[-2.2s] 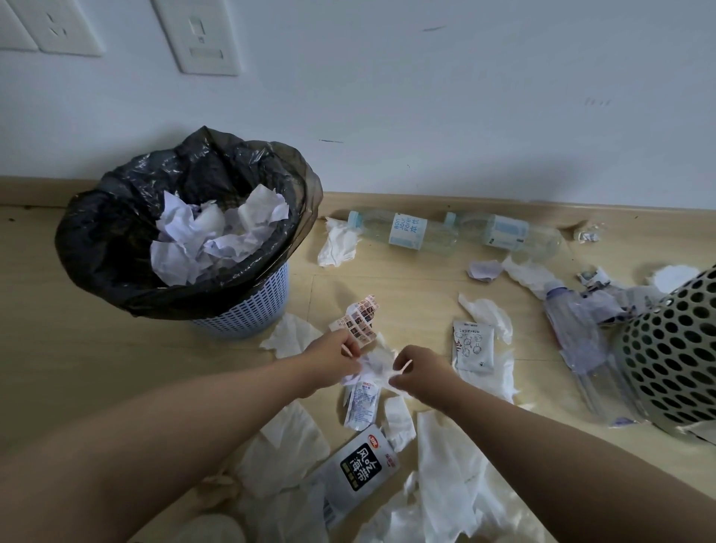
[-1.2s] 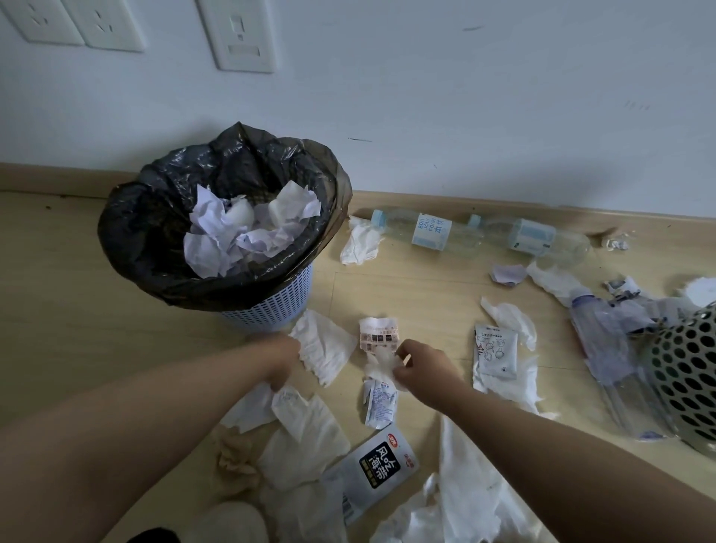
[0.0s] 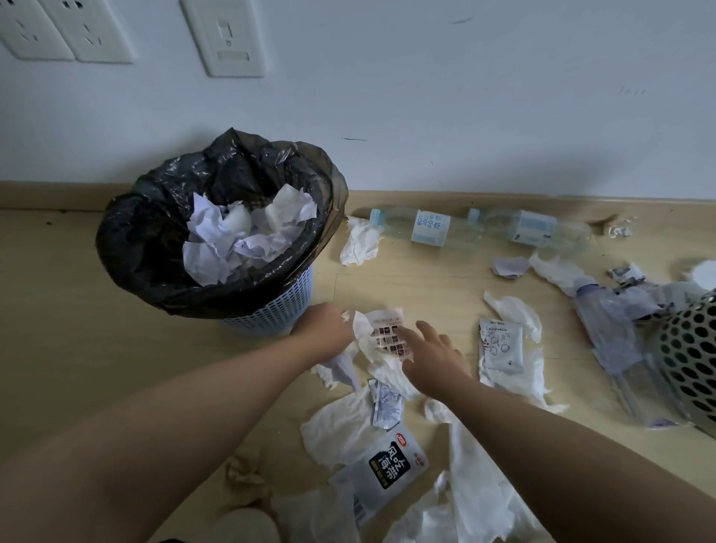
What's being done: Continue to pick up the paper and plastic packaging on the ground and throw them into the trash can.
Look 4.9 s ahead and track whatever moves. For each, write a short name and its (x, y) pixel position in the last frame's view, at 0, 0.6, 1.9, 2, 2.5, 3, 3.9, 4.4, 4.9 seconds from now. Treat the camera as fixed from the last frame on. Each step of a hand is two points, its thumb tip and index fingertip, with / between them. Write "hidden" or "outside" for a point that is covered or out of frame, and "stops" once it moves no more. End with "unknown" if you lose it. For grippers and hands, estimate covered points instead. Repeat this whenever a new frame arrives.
small orange-printed wrapper: (387, 337) (395, 296) (278, 204) (284, 211) stops
crumpled white paper: (347, 356) (361, 323) (245, 180) (241, 188) (243, 196) (245, 204) stops
left hand: (340, 324)/(338, 333) (354, 303)/(349, 297) (234, 176)/(240, 188) (233, 191)/(236, 201) (281, 155)/(272, 117) (339, 412)/(344, 397) (359, 434)/(375, 408) (341, 438)/(350, 401) (346, 440)/(349, 412)
right hand: (408, 359)/(395, 323) (418, 303)/(417, 299) (285, 202)/(283, 177) (296, 207)/(297, 181) (375, 217)/(364, 203) (450, 413)/(445, 397) (393, 429)/(398, 418) (387, 409)/(403, 404) (385, 409)/(391, 408)

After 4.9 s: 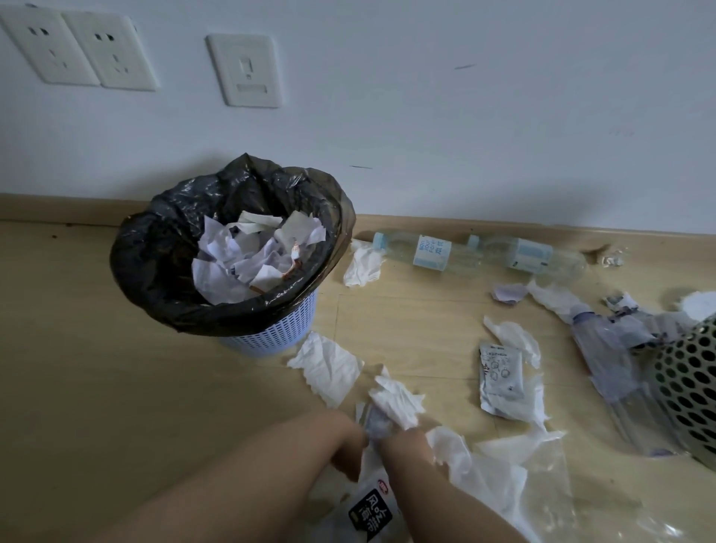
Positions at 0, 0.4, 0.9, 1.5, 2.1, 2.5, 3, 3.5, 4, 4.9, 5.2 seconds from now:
snack packet with black label: (367, 515) (367, 515) (399, 486) (417, 452) (423, 385) (427, 305) (420, 243) (437, 250) (429, 235) (418, 220) (323, 199)
small blue-and-white wrapper: (377, 422) (382, 430) (376, 432) (369, 435) (392, 334) (390, 283) (381, 231) (368, 233) (378, 235) (340, 206) (282, 209)
small white tissue: (396, 399) (396, 399) (396, 399) (381, 405) (387, 351) (393, 294) (362, 267) (360, 267) (371, 272) (349, 319) (349, 319)
left hand: (350, 466)/(352, 436) (369, 428)/(381, 410) (372, 427)/(374, 414) (349, 425)/(347, 403) (380, 338)/(376, 342) (377, 278)/(377, 279) (362, 217)/(373, 218) (348, 213)/(358, 210) (355, 228)/(364, 222) (316, 188)/(329, 186) (243, 190)/(257, 182)
right hand: (388, 433)/(393, 433) (379, 472)/(392, 440) (418, 439)/(419, 432) (415, 400)/(429, 414) (440, 346)/(443, 354) (459, 288)/(463, 282) (457, 251)/(466, 241) (469, 244)/(472, 240) (469, 231)/(474, 232) (439, 245)/(444, 223) (341, 229)/(351, 192)

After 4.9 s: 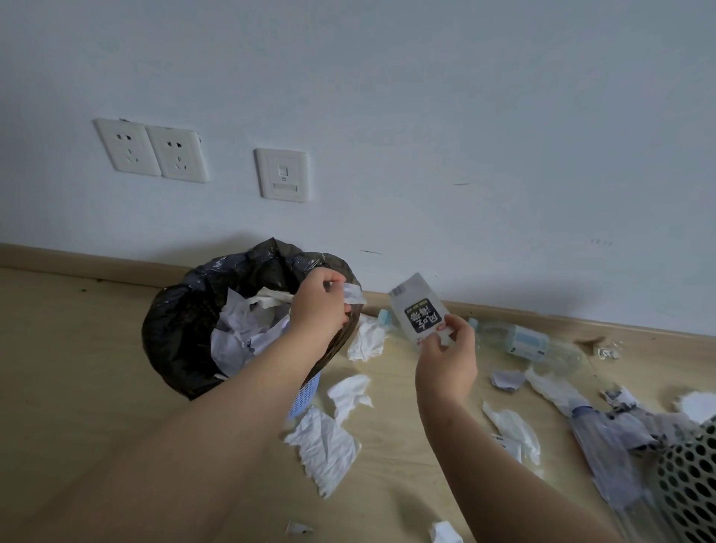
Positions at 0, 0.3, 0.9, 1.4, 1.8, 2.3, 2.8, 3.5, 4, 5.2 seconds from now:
snack packet with black label: (420, 310) (337, 286) (290, 319) stops
small blue-and-white wrapper: (351, 294) (300, 293) hidden hidden hidden hidden hidden hidden hidden hidden
flat white tissue sheet: outside outside outside outside outside (355, 500) (378, 484) (338, 520) outside outside
large white tissue: outside outside outside outside outside (406, 474) (397, 522) (386, 514) (393, 522) outside
lilac paper scrap: hidden hidden hidden hidden hidden hidden hidden (372, 469) hidden (340, 498)
left hand: (332, 278)/(343, 277) (269, 276)/(282, 269) (358, 330)/(365, 323) outside outside (352, 437)/(352, 399) (354, 504)/(373, 496) (347, 429)/(354, 424) (362, 518)/(382, 507) outside/(338, 525)
right hand: (438, 336)/(443, 315) (351, 316)/(362, 284) (362, 389)/(362, 363) outside outside (398, 466)/(411, 439) (431, 536)/(420, 499) (460, 429)/(463, 450) (437, 539)/(429, 503) (440, 511)/(442, 484)

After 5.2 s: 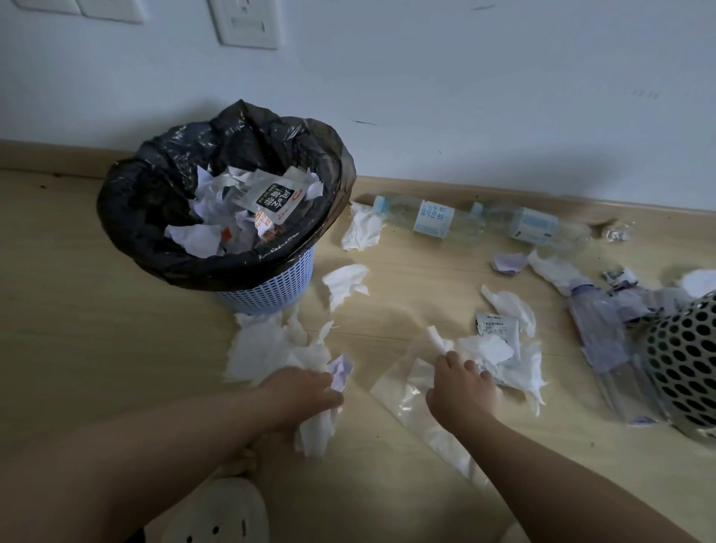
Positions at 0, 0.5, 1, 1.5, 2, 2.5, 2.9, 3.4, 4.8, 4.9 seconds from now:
clear plastic bag: (425, 409) (464, 427) (464, 427) (464, 427) (464, 427) (464, 427) (454, 464) (459, 438) stops
wrinkled white tissue: (260, 347) (381, 300) (367, 269) (349, 290) (352, 255) (319, 382) (334, 360) (364, 277) (291, 192) (291, 186)
flat white tissue sheet: (296, 360) (296, 360) (296, 360) (296, 360) (296, 360) (296, 360) (313, 393) (360, 320) (256, 163) (257, 152)
large white tissue: (317, 414) (385, 369) (391, 376) stops
lilac paper scrap: (339, 371) (373, 362) (412, 352) stops
left hand: (307, 408)/(338, 392) (386, 293)/(388, 295) (372, 278)/(367, 269) (349, 289)/(344, 278) (344, 266)/(342, 257) (308, 388)/(327, 363) (335, 352)/(336, 349) (364, 293)/(359, 282) (291, 230)/(303, 203) (274, 215)/(286, 214)
right hand: (434, 378)/(437, 356) (419, 327)/(412, 342) (382, 310)/(386, 318) (409, 314)/(425, 307) (422, 296)/(426, 284) (388, 403)/(392, 358) (414, 355)/(412, 361) (432, 276)/(421, 244) (358, 234)/(358, 224) (359, 234)/(358, 223)

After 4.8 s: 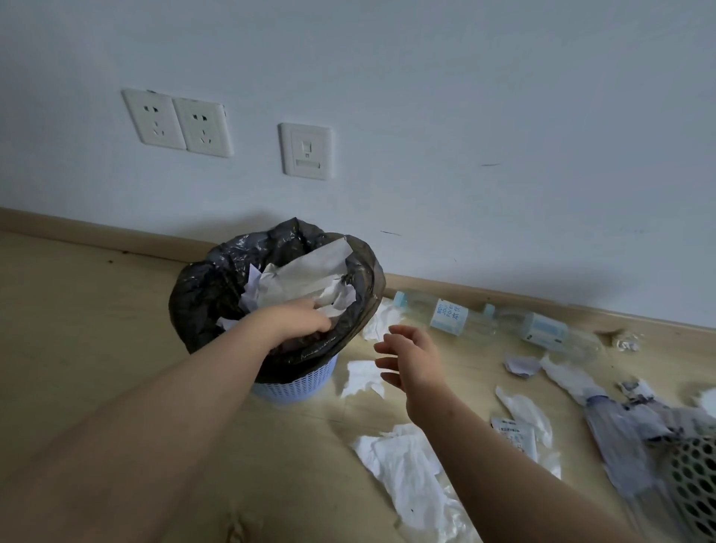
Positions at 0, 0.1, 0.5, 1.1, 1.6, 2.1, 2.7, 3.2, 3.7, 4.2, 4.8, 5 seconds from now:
silver sachet with cartoon print: (515, 437) (515, 437) (515, 437) (515, 437) (515, 437) (515, 437) (515, 437) (515, 437) (513, 454) (471, 430) (426, 423) (407, 439)
crumpled brown paper: (237, 530) (237, 530) (237, 530) (237, 530) (237, 530) outside (215, 498) (364, 434) (431, 470) (422, 433) (412, 417) (391, 413)
wrinkled white tissue: (330, 297) (331, 293) (314, 305) (287, 325) (263, 342) stops
flat white tissue sheet: (304, 272) (308, 266) (300, 282) (287, 300) stops
torn white tissue: (549, 462) (549, 462) (549, 462) (549, 462) (549, 462) (549, 462) (549, 462) (549, 462) (561, 487) (521, 452) (468, 426) (465, 420)
left hand: (325, 327)/(336, 302) (313, 314)/(322, 312) (335, 309)/(332, 300) (338, 266)/(339, 248) (374, 421)/(393, 417) (261, 541)/(272, 508) (227, 477)/(225, 466) (364, 438)/(366, 434) (430, 450)/(423, 447) (407, 418)/(411, 418) (428, 423)/(420, 407) (397, 406)/(389, 414)
right hand: (384, 337)/(384, 328) (385, 337)/(384, 327) (392, 346)/(390, 337) (402, 364)/(398, 355) (404, 418)/(398, 411) (316, 516)/(314, 504) (310, 510)/(307, 501) (422, 450)/(411, 439) (530, 485)/(521, 450) (502, 448)/(492, 441) (435, 399)/(435, 395) (441, 396)/(442, 393)

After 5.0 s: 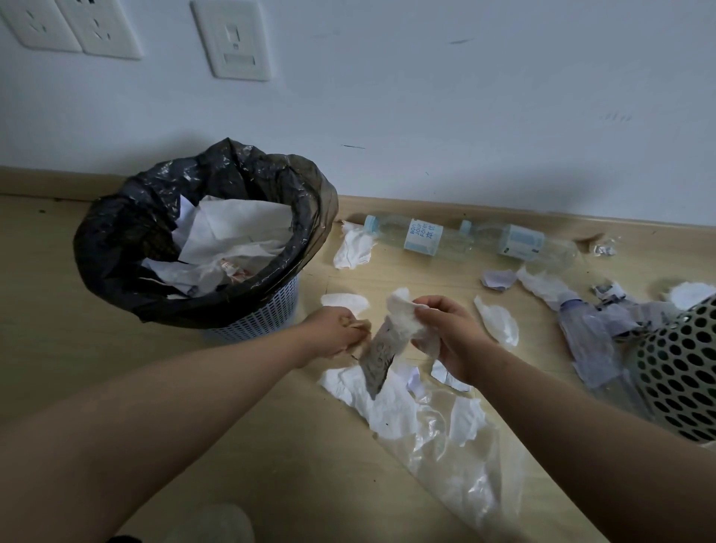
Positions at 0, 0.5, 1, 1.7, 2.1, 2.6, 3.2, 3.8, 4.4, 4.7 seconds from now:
silver sachet with cartoon print: (380, 358) (403, 357) (329, 347) (326, 326) (311, 340) stops
crumpled brown paper: (358, 334) (375, 349) (325, 339) (341, 368) (368, 246) (217, 81) outside (121, 63) (98, 60) hidden
large white tissue: (377, 400) (377, 400) (377, 400) (382, 370) (353, 323) (280, 180) (149, 106) (223, 125) (196, 122) (212, 216)
torn white tissue: (409, 316) (411, 316) (429, 342) (413, 359) (422, 286) (337, 178) (248, 215) (240, 225) (267, 220) (247, 219)
left hand: (368, 327)/(359, 336) (393, 355)/(398, 346) (329, 328)/(318, 308) (344, 368)/(336, 371) (383, 251)/(377, 247) (251, 94)/(241, 80) outside (173, 61)/(178, 61) (113, 74)/(115, 62) (228, 227)/(206, 197)
right hand: (412, 312)/(412, 310) (415, 311)/(416, 308) (438, 342)/(442, 329) (431, 357)/(427, 362) (428, 279)/(434, 286) (339, 172)/(360, 181) (247, 208)/(262, 214) (230, 204)/(278, 151) (274, 207)/(272, 206) (250, 218)/(249, 173)

